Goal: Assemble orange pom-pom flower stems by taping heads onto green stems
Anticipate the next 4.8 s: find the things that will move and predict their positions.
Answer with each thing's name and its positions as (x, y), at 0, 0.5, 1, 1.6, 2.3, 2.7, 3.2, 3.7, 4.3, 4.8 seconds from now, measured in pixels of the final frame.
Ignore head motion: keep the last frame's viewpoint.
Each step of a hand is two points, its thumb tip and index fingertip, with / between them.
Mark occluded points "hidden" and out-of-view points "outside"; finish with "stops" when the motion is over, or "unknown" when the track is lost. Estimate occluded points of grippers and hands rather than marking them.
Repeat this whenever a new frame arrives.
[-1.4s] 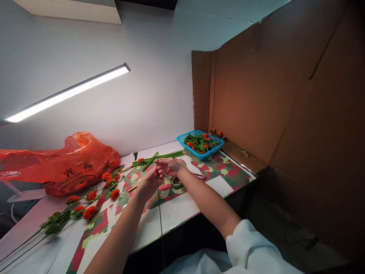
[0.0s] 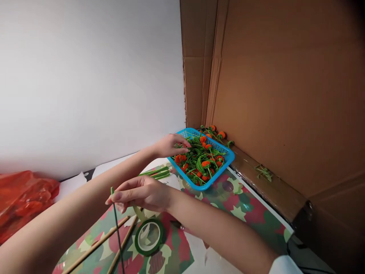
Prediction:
long thin green wire stem: (119, 236) (129, 235) outside outside outside outside outside outside outside outside
small green leaf sprig: hidden (189, 150) (156, 152) (67, 237) (95, 256) (82, 273) (103, 265) (83, 252) (83, 257) (85, 255)
left hand: (186, 153)/(187, 149) (190, 147)/(189, 146) (154, 149)/(154, 144) (72, 234)/(72, 224) (96, 264)/(100, 264) outside/(106, 263) (108, 265)/outside (71, 262)/(95, 243) (78, 267)/(92, 241) (80, 264)/(93, 247)
right hand: (117, 199)/(111, 202) (126, 196)/(123, 196) (103, 228)/(108, 223) (91, 253)/(99, 244) (86, 252)/(100, 244) (74, 266)/(84, 251) (87, 249)/(97, 239) (79, 256)/(94, 243) (74, 263)/(91, 250) (71, 265)/(92, 252)

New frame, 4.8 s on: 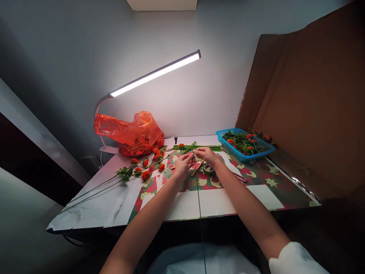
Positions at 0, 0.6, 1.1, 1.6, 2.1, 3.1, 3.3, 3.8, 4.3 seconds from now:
left hand: (194, 153)/(193, 155) (194, 153)/(192, 151) (194, 153)/(195, 147) (192, 149)/(193, 148) (192, 150)/(190, 153) (194, 154)/(198, 155) (195, 154)/(197, 157) stops

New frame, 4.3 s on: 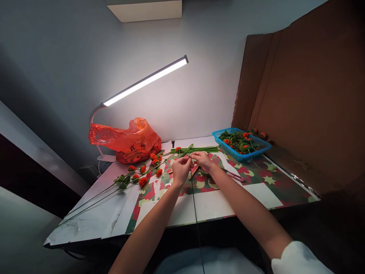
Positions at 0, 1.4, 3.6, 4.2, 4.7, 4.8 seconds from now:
right hand: (188, 155)/(189, 158) (189, 156)/(189, 157) (191, 150)/(188, 150) (190, 152)/(191, 154) stops

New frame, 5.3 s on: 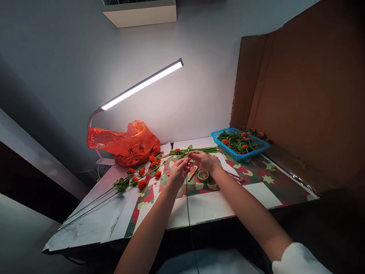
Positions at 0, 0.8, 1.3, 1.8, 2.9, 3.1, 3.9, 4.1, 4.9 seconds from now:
long thin green wire stem: (188, 213) (189, 215) (191, 206) (192, 181) (183, 177) (188, 178) (188, 187) (186, 188) (182, 188)
roll of green floral tape: (203, 176) (203, 176) (203, 175) (199, 169) (201, 174) stops

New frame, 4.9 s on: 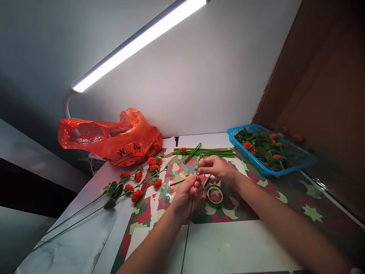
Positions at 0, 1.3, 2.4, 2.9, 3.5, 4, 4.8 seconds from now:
long thin green wire stem: (189, 222) (191, 224) (204, 224) (203, 220) (203, 222) (201, 220) (202, 218)
left hand: (198, 175)/(199, 179) (199, 176)/(201, 182) (199, 173)/(198, 170) (197, 164)/(197, 164) (198, 168)/(202, 163) (195, 165)/(197, 167) (192, 166)/(196, 163)
right hand: (198, 173)/(200, 175) (200, 174)/(201, 176) (197, 173)/(200, 177) (197, 177)/(203, 180) (196, 177)/(199, 181) stops

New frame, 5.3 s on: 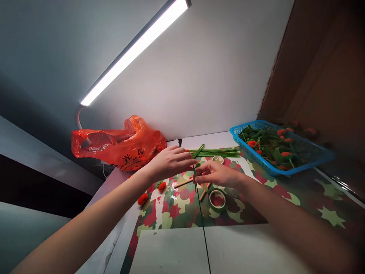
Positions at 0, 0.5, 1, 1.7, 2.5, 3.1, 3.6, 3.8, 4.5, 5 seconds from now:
long thin green wire stem: (202, 222) (202, 223) (203, 224) (176, 234) (189, 226) (185, 226) (189, 225) (188, 225) (183, 225) (204, 234)
small green leaf sprig: (197, 165) (195, 165) (196, 163) (203, 161) (194, 157) (191, 161) (190, 163) (190, 162) (188, 163) (193, 180)
left hand: (192, 169)/(197, 167) (194, 166)/(192, 168) (193, 170)/(194, 162) (195, 187)/(195, 186) (199, 176)/(196, 177) (197, 175)/(193, 174) (195, 171)/(194, 170) (194, 172)/(192, 165) (191, 171)/(191, 174) (196, 182)/(192, 183)
right hand: (194, 182)/(199, 185) (193, 181)/(200, 185) (198, 176)/(200, 180) (203, 169)/(211, 173) (204, 165)/(204, 169) (204, 165)/(203, 167) (199, 170)/(197, 168) (199, 169)/(199, 171) (193, 171)/(199, 175) (196, 182)/(200, 185)

